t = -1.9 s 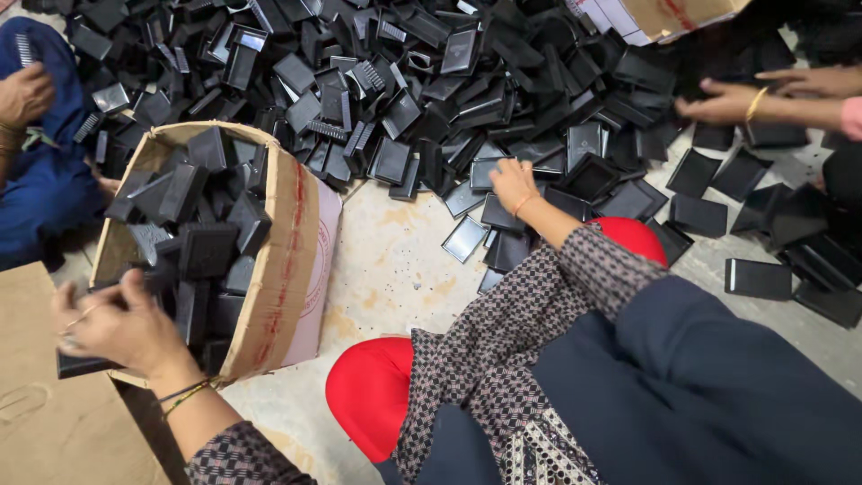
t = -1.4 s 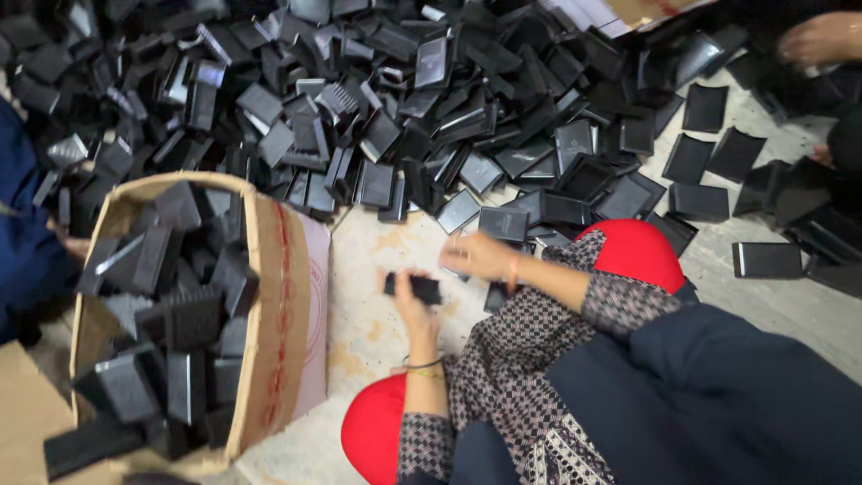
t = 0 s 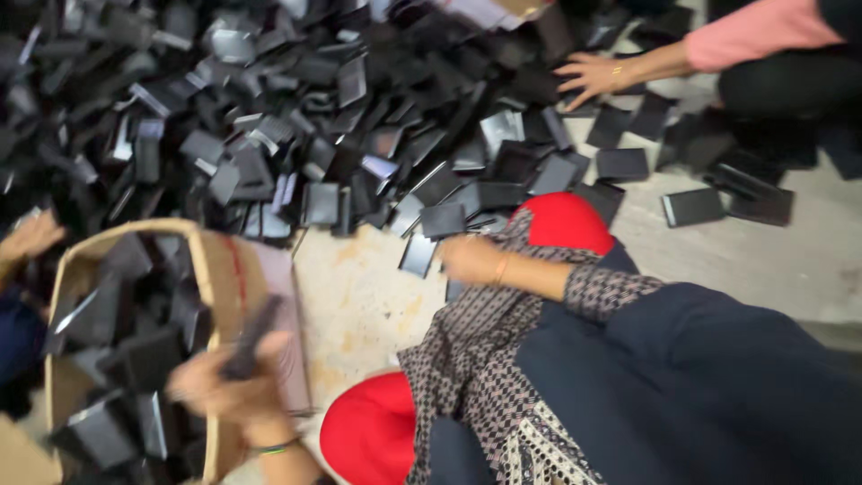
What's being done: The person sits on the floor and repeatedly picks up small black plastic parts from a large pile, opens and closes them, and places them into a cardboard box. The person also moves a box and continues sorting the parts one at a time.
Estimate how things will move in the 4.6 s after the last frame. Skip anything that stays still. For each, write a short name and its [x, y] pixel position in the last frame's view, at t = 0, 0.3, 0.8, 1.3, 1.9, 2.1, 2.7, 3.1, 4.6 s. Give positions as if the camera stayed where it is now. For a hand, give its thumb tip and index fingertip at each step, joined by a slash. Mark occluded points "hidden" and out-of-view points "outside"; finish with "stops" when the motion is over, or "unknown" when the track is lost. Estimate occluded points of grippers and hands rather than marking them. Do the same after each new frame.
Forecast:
black plastic case: [252, 337] [120, 398] [125, 414] stops
black plastic case: hidden [439, 223] [407, 295] [374, 314] [398, 304] [398, 303] [428, 275] [422, 286] [399, 280]
black plastic case lid: hidden hidden hidden hidden [395, 189] [413, 199] [405, 238] [411, 249] hidden
left hand: [289, 343]/[220, 363] [140, 400]/[94, 425] [365, 285]/[370, 264] [335, 306]/[348, 300] [361, 283]/[367, 283] [363, 279]/[375, 284] [405, 240]/[411, 236] [399, 243]/[419, 248] [370, 264]/[357, 272]
right hand: [444, 275]/[437, 262] [452, 241]/[432, 205] [414, 269]/[401, 272] [401, 132]/[408, 85] [403, 208]/[397, 187] [417, 213]/[410, 183] [423, 279]/[419, 237] [418, 273]/[415, 232] [421, 285]/[416, 267]

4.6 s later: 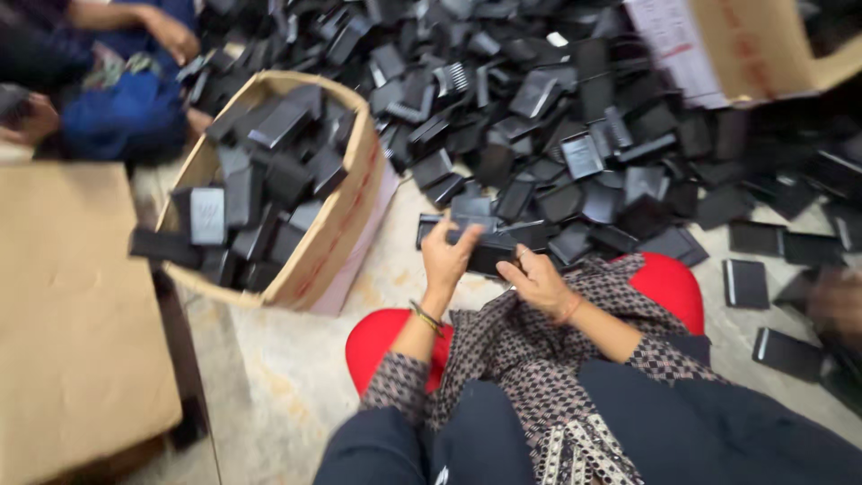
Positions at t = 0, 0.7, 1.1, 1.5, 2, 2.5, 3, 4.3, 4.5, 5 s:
black plastic case: [485, 251] [228, 177] [219, 171] stops
black plastic case: hidden [466, 229] [468, 225] [417, 256] [461, 263] [470, 255] [470, 251] [236, 196] stops
ribbed black plastic case half: hidden hidden hidden hidden [503, 192] [475, 250] hidden hidden hidden hidden
black plastic case: hidden hidden hidden hidden hidden hidden hidden [437, 266] [448, 272] [466, 254]
black plastic case lid: hidden hidden hidden hidden hidden hidden hidden [471, 202] [476, 195] [466, 233]
left hand: [479, 220]/[459, 222] [247, 162]/[229, 159] [443, 237]/[448, 228] [398, 237]/[408, 232] [437, 230]/[469, 237] [429, 231]/[461, 222] [444, 224]/[446, 231] [420, 239]/[413, 234] [426, 233]/[427, 246] [461, 230]/[466, 226]
right hand: [500, 267]/[502, 251] [466, 254]/[457, 221] [493, 220]/[476, 225] [430, 212]/[434, 185] [511, 203]/[514, 188] [477, 273]/[477, 242] [487, 273]/[486, 249] [452, 214]/[468, 204] [461, 179]/[467, 180] [481, 264]/[482, 219]

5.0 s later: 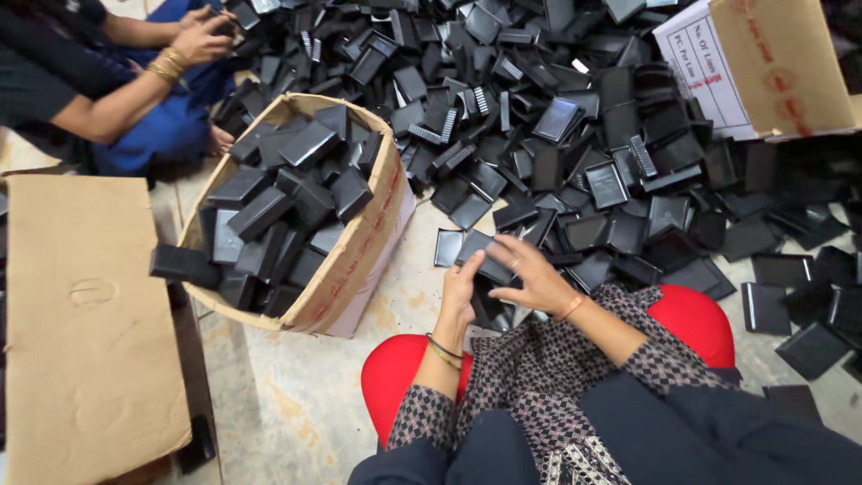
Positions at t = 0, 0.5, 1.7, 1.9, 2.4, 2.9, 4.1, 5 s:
black plastic case: [482, 276] [470, 282] [256, 150] [258, 156] [265, 172] stops
black plastic case: [448, 248] [448, 248] [448, 248] [448, 248] [448, 248] [454, 243] [535, 278] [503, 283]
left hand: [480, 252]/[485, 248] [417, 260]/[454, 253] [259, 176]/[244, 145] [302, 187]/[273, 157] [434, 262]/[441, 279] [471, 256]/[437, 249] [532, 247]/[531, 244] [462, 253]/[500, 253]
right hand: [501, 288]/[503, 243] [481, 322]/[472, 287] [520, 259]/[526, 230] [515, 257]/[516, 244] [457, 271]/[454, 268] [526, 172]/[514, 147] [545, 258]/[549, 242] [507, 313]/[508, 263]

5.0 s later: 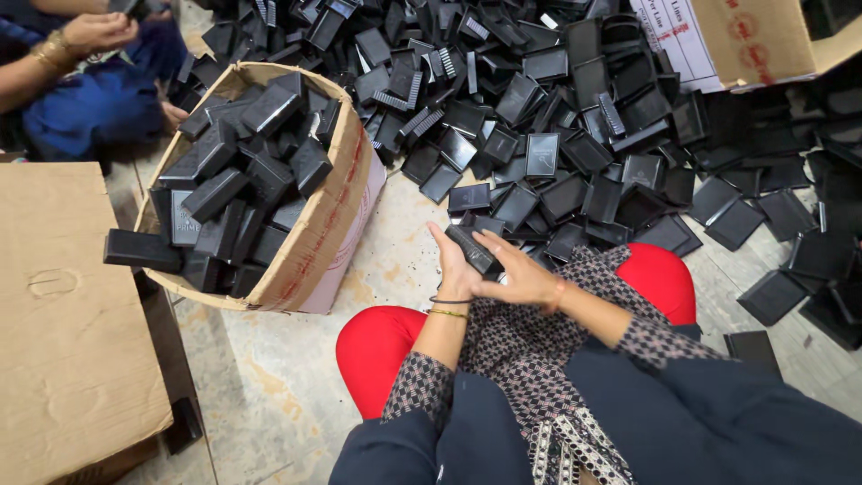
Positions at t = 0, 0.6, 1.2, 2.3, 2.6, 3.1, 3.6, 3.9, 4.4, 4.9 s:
black plastic case: [473, 251] [302, 96] [290, 132] stops
black plastic case: hidden [483, 239] [496, 250] [479, 250] [474, 258] [467, 253] [481, 249] [322, 126] hidden hidden
black plastic case: hidden hidden hidden hidden hidden hidden hidden hidden [480, 219] [417, 242]
left hand: [434, 224]/[472, 221] [313, 121]/[290, 113] [459, 240]/[462, 248] [424, 226]/[462, 224] [427, 231]/[463, 219] [413, 234]/[452, 227] [440, 222]/[450, 225] [361, 132]/[317, 134] [428, 206]/[418, 206] [414, 223]/[407, 215]
right hand: [477, 280]/[477, 231] [505, 229]/[511, 204] [501, 252]/[505, 203] [515, 247]/[509, 226] [478, 281]/[486, 246] [470, 264]/[474, 226] [486, 270]/[485, 247] [490, 231]/[494, 201] [454, 243]/[456, 222] [423, 171]/[414, 154]

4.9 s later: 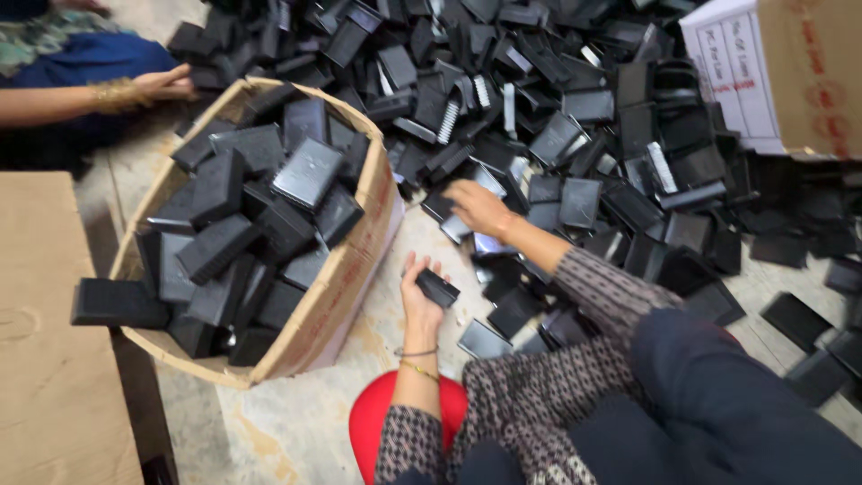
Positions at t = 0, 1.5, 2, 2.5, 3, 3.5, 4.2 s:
black plastic case: [435, 287] [534, 315] [499, 329] [354, 191] [318, 133] stops
black plastic case: hidden hidden hidden hidden [468, 264] [441, 285] [422, 297]
left hand: [429, 261]/[419, 249] [490, 268]/[505, 272] [428, 270]/[469, 264] [385, 176]/[340, 179] [374, 216]/[360, 213] [413, 261]/[409, 256] [397, 259]/[401, 263]
right hand: [446, 209]/[437, 190] [527, 329]/[524, 280] [504, 379]/[511, 318] [531, 302]/[536, 264] [456, 269]/[460, 266] [479, 291]/[489, 264] [496, 278]/[488, 266]

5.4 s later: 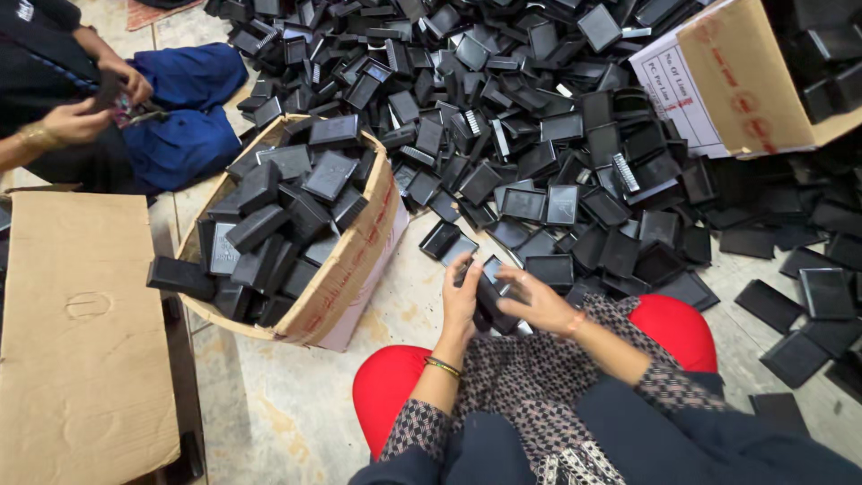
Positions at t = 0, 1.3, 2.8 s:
left hand: [473, 263]/[474, 257] [488, 291]/[482, 278] [332, 282]/[308, 275]
right hand: [496, 314]/[492, 278] [511, 308]/[504, 287] [371, 288]/[372, 279]

